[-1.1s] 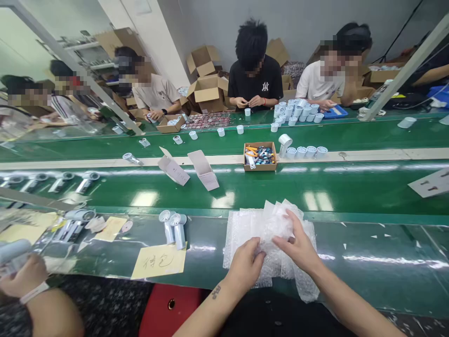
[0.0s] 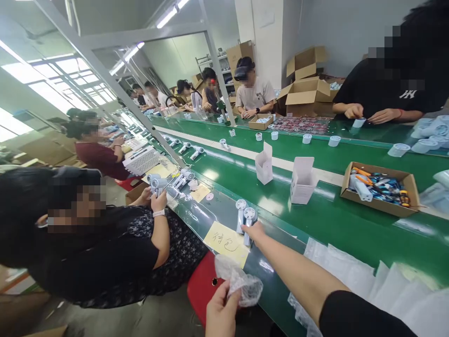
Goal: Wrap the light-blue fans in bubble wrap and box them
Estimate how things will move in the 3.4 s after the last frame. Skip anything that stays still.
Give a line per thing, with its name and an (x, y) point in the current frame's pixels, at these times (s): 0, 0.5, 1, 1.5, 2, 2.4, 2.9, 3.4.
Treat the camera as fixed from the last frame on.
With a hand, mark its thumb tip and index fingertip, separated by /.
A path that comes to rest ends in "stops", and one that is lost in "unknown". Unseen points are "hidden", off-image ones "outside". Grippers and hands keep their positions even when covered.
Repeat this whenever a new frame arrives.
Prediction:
light-blue handheld fan: hidden (343, 321) outside outside outside outside outside outside
bubble wrap bag: (240, 281) (282, 286) (329, 293) (393, 302) (366, 314) (383, 321) outside (415, 317)
left hand: (240, 286)/(235, 276) (286, 265)/(287, 267) outside outside outside outside outside (394, 308)/(364, 252)

